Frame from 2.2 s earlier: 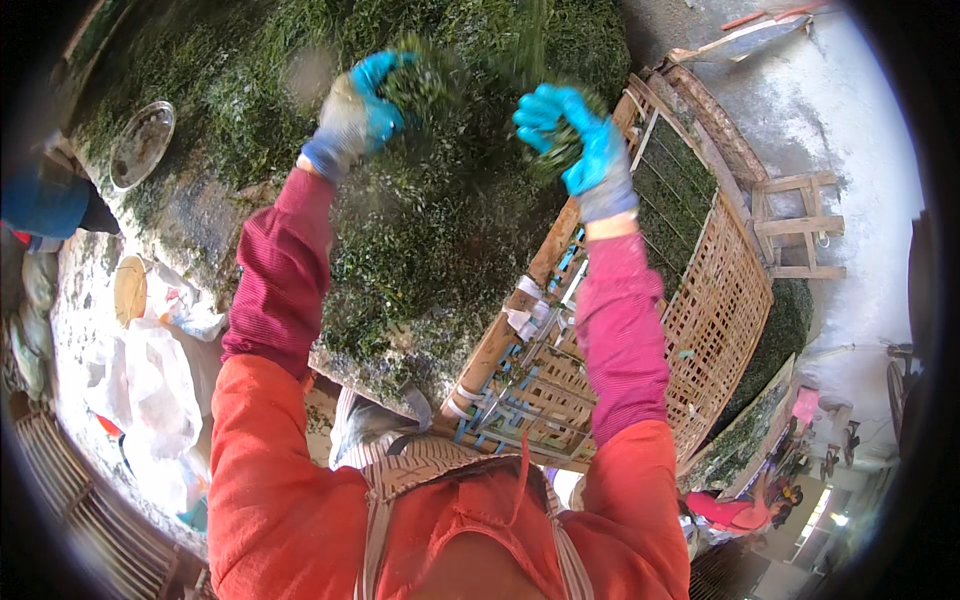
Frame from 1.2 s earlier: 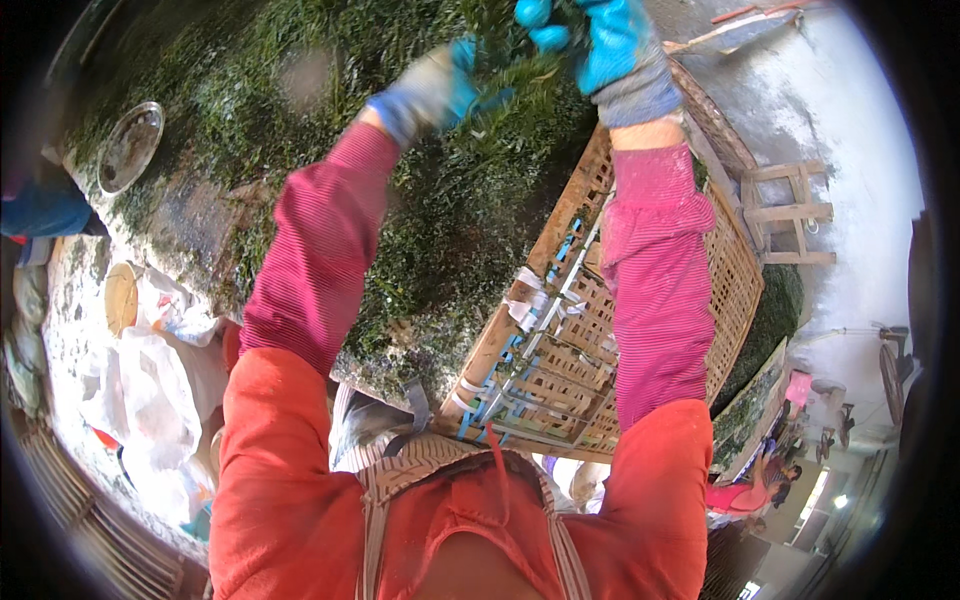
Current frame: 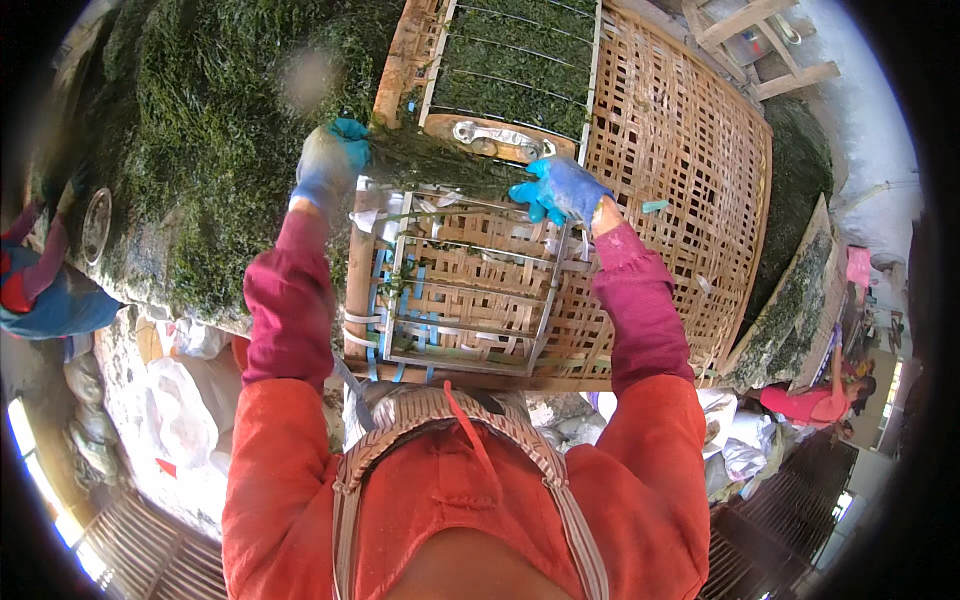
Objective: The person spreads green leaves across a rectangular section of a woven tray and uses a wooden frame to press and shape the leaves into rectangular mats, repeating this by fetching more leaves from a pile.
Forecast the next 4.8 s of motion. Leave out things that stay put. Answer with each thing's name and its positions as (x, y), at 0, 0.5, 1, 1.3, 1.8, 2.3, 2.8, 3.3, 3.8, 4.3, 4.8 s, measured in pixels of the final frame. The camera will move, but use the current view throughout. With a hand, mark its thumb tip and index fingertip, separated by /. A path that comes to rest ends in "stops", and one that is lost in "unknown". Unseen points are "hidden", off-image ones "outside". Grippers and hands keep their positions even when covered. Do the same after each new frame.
bunch of green leaves: (444, 163) (486, 176) (486, 176) (486, 176) (486, 176) (477, 178) (459, 177) (531, 193) (529, 191) (519, 180) (492, 178)
left hand: (373, 140)/(369, 119) (464, 166)/(463, 110) (292, 247)/(254, 238) (254, 282)/(244, 268) (257, 207)/(256, 178) (435, 195)/(446, 158) (403, 193)/(398, 137) (474, 168)/(472, 178) (381, 219)/(391, 192) (506, 217)/(509, 189) (290, 276)/(268, 269)
right hand: (510, 189)/(519, 179) (648, 182)/(647, 169) (527, 214)/(525, 188) (528, 208)/(523, 183) (520, 211)/(513, 185) (517, 211)/(518, 182) (481, 207)/(480, 188) (434, 216)/(433, 196) (439, 200)/(442, 173) (526, 214)/(526, 187) (530, 209)/(530, 184)

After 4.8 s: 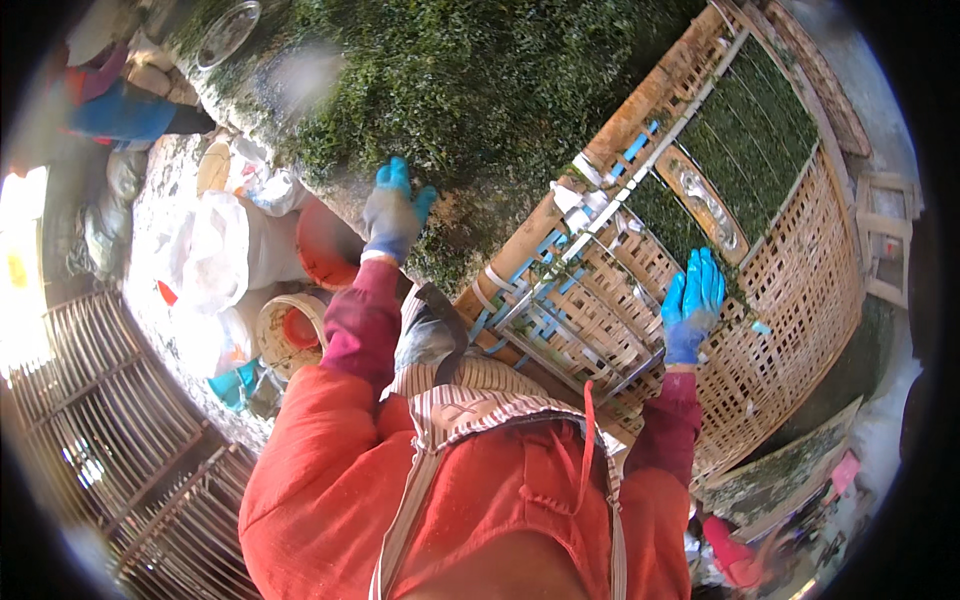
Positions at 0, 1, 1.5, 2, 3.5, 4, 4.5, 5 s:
bunch of green leaves: (669, 222) (669, 222) (646, 210) (678, 234) stops
left hand: (432, 186)/(412, 166) (661, 247)/(669, 203) (678, 307)/(694, 270) (661, 256)/(686, 221) (638, 239)/(658, 202) (635, 236)/(649, 201) (389, 90)/(390, 72) (620, 57)/(641, 28)
right hand: (685, 275)/(697, 254) (684, 283)/(703, 267) (707, 294)/(711, 285) (682, 298)/(691, 275) (699, 294)/(709, 271) (700, 272)/(729, 258) (704, 262)/(736, 248) (702, 259)/(737, 251)

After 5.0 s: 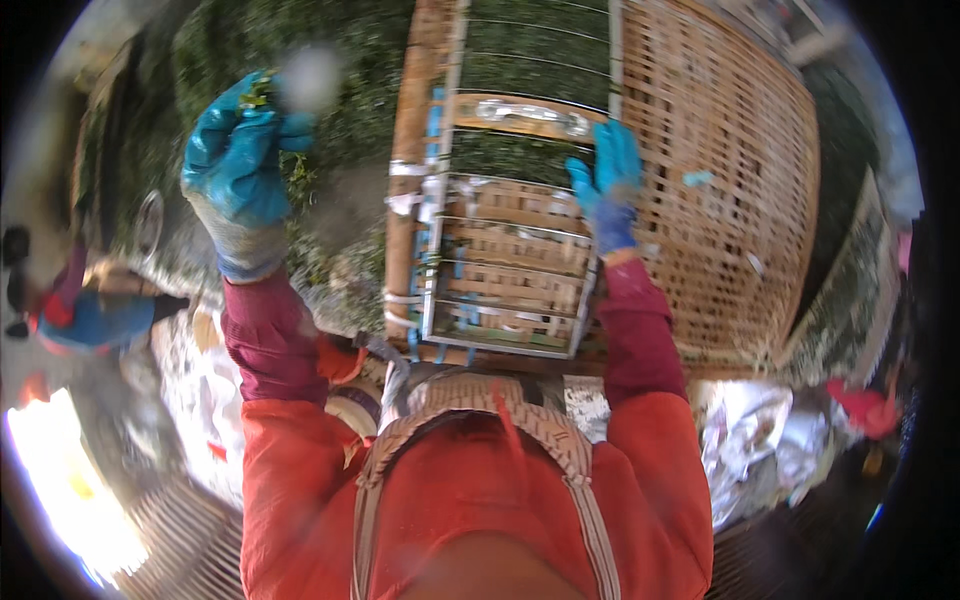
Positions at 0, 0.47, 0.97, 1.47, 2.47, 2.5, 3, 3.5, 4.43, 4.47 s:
bunch of green leaves: hidden hidden hidden hidden hidden hidden (354, 83) (291, 25) (362, 14) (361, 10)
left hand: (265, 116)/(268, 82) (444, 181)/(436, 145) (397, 196)/(365, 165) (388, 157)/(383, 130) (398, 133)/(378, 84) (387, 135)/(374, 86) (324, 86)/(330, 57) (250, 45)/(249, 30) (348, 104)/(346, 108) (343, 114)/(344, 117)
right hand: (580, 161)/(602, 127) (588, 195)/(581, 162) (465, 149)/(453, 102) (552, 190)/(557, 163) (555, 121)/(558, 97) (555, 121)/(557, 98) (562, 116)/(565, 100) (375, 100)/(416, 12) outside outside

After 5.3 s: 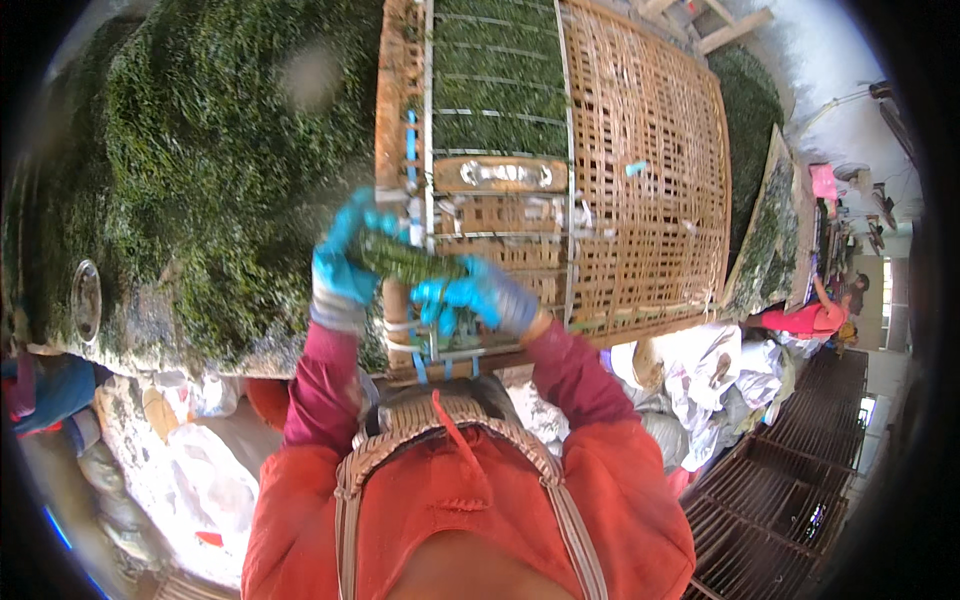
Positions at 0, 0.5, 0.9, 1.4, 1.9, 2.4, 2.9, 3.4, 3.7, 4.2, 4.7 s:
bunch of green leaves: (408, 261) (489, 213) (502, 211) (478, 208) (478, 208) (478, 208) (553, 209) (518, 210) (525, 211) (532, 207) (495, 209)
left hand: (336, 216)/(369, 197) (449, 194)/(429, 139) (480, 213)/(480, 177) (272, 309)/(242, 303) (207, 312)/(192, 287) (420, 223)/(413, 192) (481, 249)/(480, 214) (402, 231)/(401, 173) (470, 206)/(468, 209) (470, 244)/(471, 201) (346, 279)/(332, 267)
right hand: (422, 287)/(408, 278) (538, 217)/(535, 206) (545, 221)/(543, 191) (521, 235)/(518, 208) (517, 237)/(513, 210) (561, 241)/(563, 219) (505, 241)/(496, 215) (454, 234)/(447, 210) (440, 246)/(435, 226) (471, 248)/(465, 218) (542, 231)/(548, 206)

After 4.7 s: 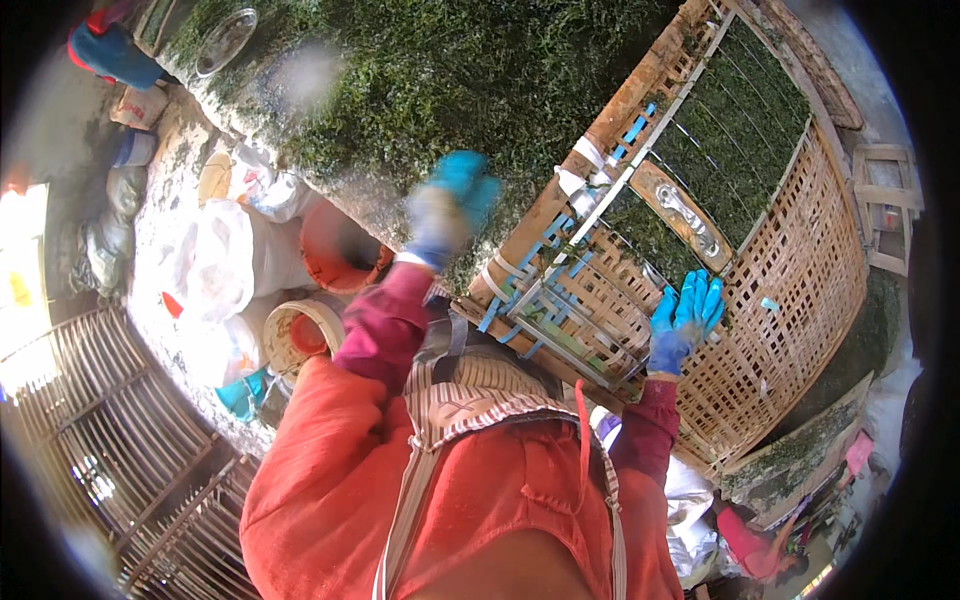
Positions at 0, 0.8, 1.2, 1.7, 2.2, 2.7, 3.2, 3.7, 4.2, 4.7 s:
wooden press block with metal handle: (682, 214) (682, 214) (682, 214) (682, 214) (682, 214) (682, 214) (682, 214) (660, 260) (657, 238) (657, 238)
bunch of green leaves: (650, 238) (676, 263) (632, 221) stops
left hand: (492, 188)/(487, 169) (669, 269)/(679, 241) (667, 300)/(687, 272) (655, 283)/(673, 259) (599, 237)/(626, 203) (593, 233)/(625, 195) (663, 201)/(670, 186) (647, 242)/(660, 225) (487, 58)/(493, 25) (449, 2)/outside
right hand: (671, 288)/(691, 273) (688, 295)/(720, 285) (698, 306)/(735, 279) (714, 288)/(726, 268) (654, 246)/(697, 236) (641, 218)/(698, 189) (673, 287)/(683, 277) (702, 222)/(726, 207) (693, 206)/(703, 191) (696, 217)/(706, 206)

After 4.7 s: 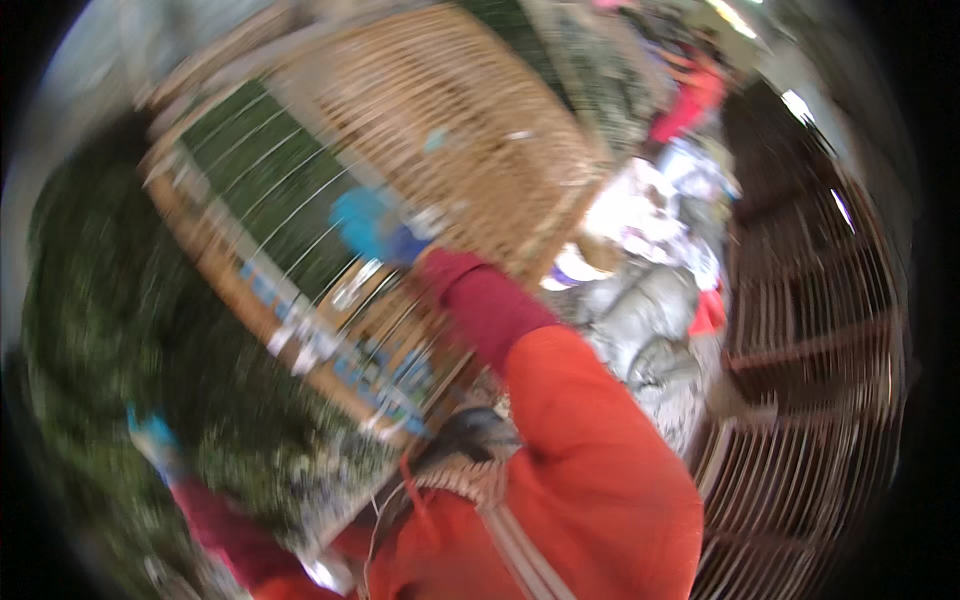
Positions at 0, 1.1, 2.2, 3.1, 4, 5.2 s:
bunch of green leaves: hidden (83, 353) (360, 327) (387, 297) (378, 307) (364, 326)
left hand: (150, 413)/(138, 394) (224, 405)/(176, 386) (287, 362)/(266, 354) (405, 335)/(385, 313) (280, 555)/(273, 547) (354, 375)/(317, 348)
right hand: (341, 233)/(333, 221) (47, 352)/(56, 361) (408, 289)/(408, 283) (419, 298)/(397, 294) (421, 292)/(402, 285) (391, 333)/(375, 325)

